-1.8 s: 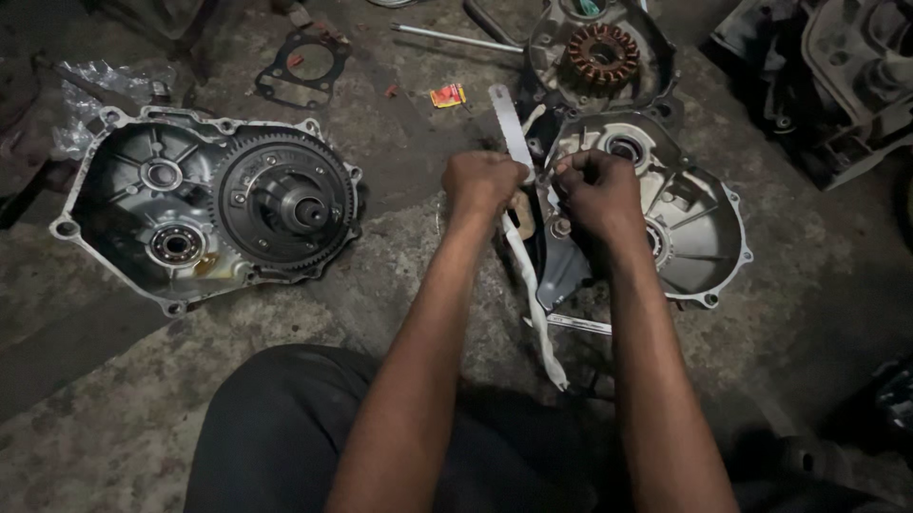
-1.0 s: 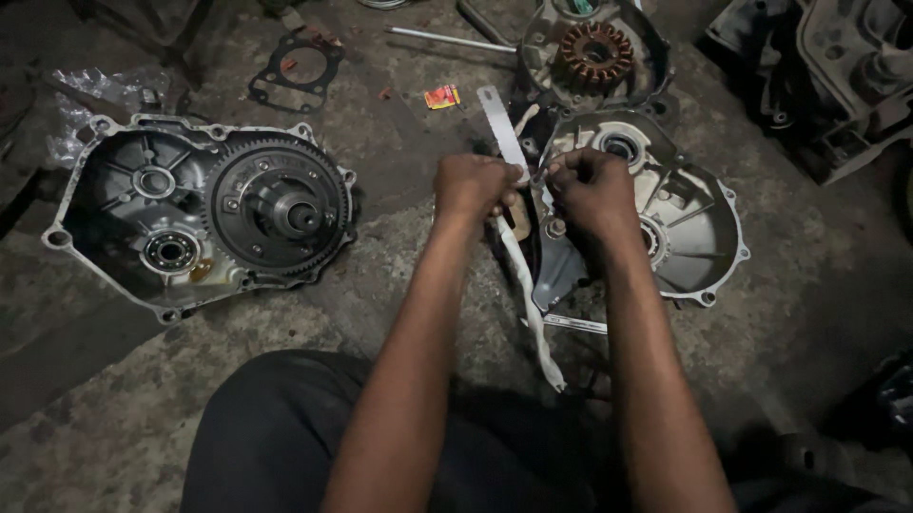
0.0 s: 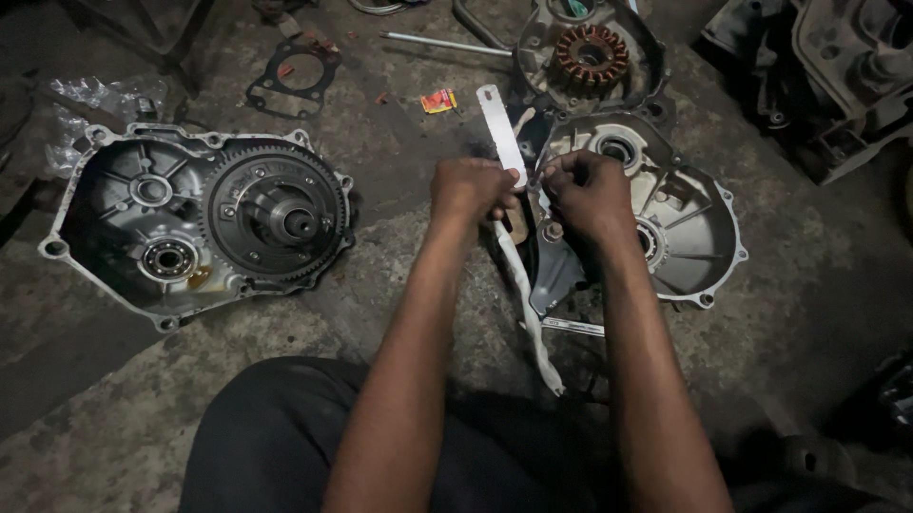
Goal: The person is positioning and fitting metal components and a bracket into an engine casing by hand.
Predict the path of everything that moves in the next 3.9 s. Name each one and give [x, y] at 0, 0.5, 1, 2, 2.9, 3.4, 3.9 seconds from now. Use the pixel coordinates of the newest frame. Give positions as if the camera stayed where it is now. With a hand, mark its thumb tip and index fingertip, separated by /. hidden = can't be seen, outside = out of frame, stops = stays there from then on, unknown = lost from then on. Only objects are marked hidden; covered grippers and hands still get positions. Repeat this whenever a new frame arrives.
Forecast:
flat metal scraper blade: [502, 134] [501, 150] [488, 154] [487, 172] hidden hidden hidden
left hand: [514, 175]/[510, 181] [520, 189]/[515, 195] [530, 192]/[515, 198] [504, 173]/[501, 182] [501, 203]/[503, 189] [515, 204]/[518, 194] [536, 222]/[530, 213]
right hand: [551, 172]/[549, 174] [547, 174]/[550, 174] [567, 183]/[566, 179] [537, 211]/[544, 194] [690, 164]/[678, 150] [556, 213]/[560, 198] [551, 212]/[562, 196]

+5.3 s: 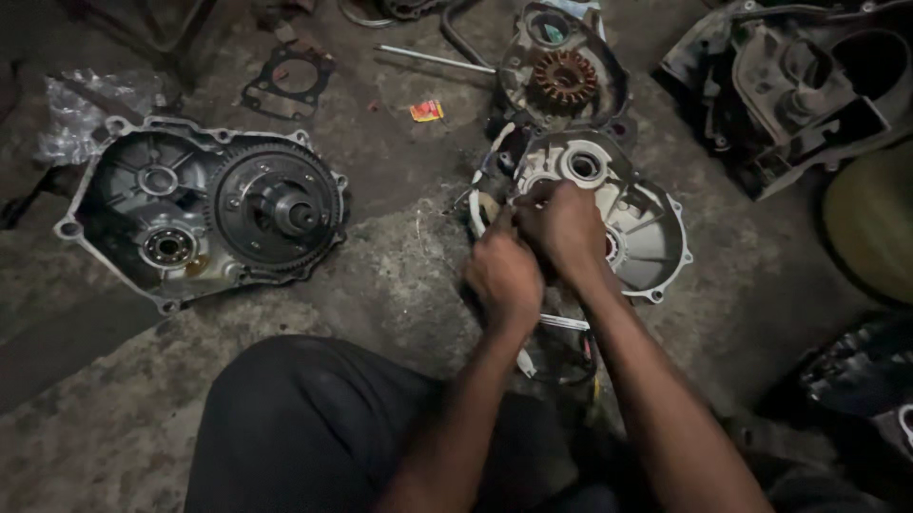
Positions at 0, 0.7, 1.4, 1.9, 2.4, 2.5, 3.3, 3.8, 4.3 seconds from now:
left hand: [511, 229]/[510, 207] [525, 233]/[518, 221] [522, 232]/[514, 219] [526, 236]/[519, 230] [502, 201]/[500, 187] [508, 194]/[503, 186] [506, 185]/[502, 185] [514, 189]/[508, 181] [513, 192]/[512, 182]
right hand: [522, 211]/[529, 202] [533, 219]/[544, 211] [525, 209]/[534, 201] [528, 200]/[537, 195] [533, 216]/[538, 207] [530, 212]/[536, 202] [535, 191]/[548, 181] [524, 189]/[536, 191] [521, 184]/[535, 192]

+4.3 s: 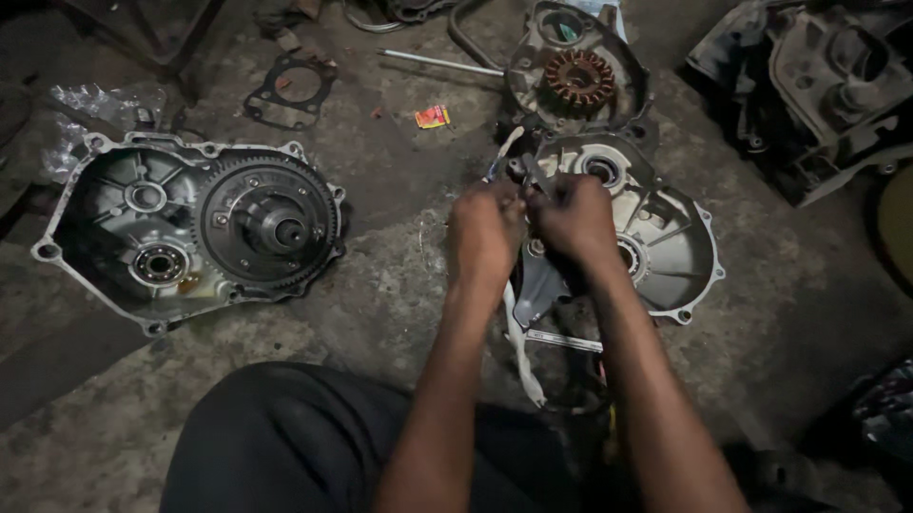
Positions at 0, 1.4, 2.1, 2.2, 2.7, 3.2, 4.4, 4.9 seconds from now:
flat metal scraper blade: [538, 178] [568, 150] hidden hidden hidden hidden [560, 211] [553, 217]
left hand: [518, 206]/[516, 195] [520, 171]/[523, 171] [488, 202]/[490, 188] [502, 208]/[506, 185] [508, 222]/[515, 193] [509, 220]/[513, 192] [504, 222]/[509, 195] [503, 227]/[507, 203]
right hand: [528, 196]/[544, 204] [546, 155]/[535, 170] [540, 222]/[545, 210] [539, 224]/[542, 212] [537, 215]/[549, 202] [542, 222]/[549, 210] [539, 220]/[548, 210] [534, 222]/[542, 213]

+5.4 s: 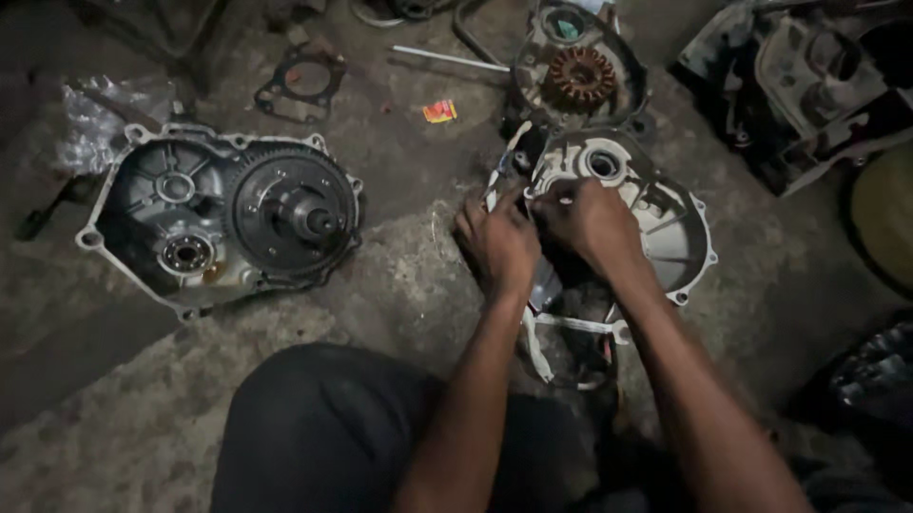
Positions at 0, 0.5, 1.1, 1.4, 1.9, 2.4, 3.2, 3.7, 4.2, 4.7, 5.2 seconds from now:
right hand: [542, 206]/[550, 200] [544, 208]/[559, 204] [568, 225]/[560, 205] [556, 216]/[565, 205] [548, 209]/[558, 201] [549, 209]/[558, 201] [555, 209]/[565, 200] [547, 201]/[575, 194] [547, 212]/[557, 202] [545, 208]/[553, 200] [554, 212]/[563, 201]

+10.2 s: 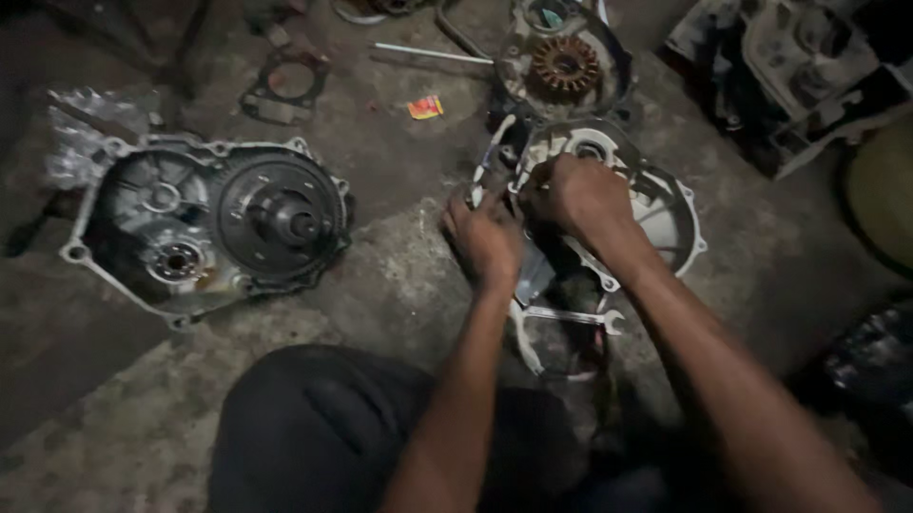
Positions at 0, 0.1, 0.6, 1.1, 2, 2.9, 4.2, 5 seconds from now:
flat metal scraper blade: hidden hidden hidden hidden [560, 200] hidden [638, 169] [565, 201]
left hand: [498, 205]/[498, 185] [495, 207]/[500, 186] [498, 202]/[501, 179] [504, 198]/[503, 186] [507, 198]/[507, 184] [502, 211]/[503, 190] [528, 195]/[510, 189] [511, 196]/[506, 190]
right hand: [523, 195]/[535, 183] [521, 195]/[535, 183] [531, 192]/[538, 186] [542, 179]/[559, 175] [535, 207]/[541, 193] [522, 206]/[549, 186] [596, 217]/[609, 197] [538, 211]/[549, 199]

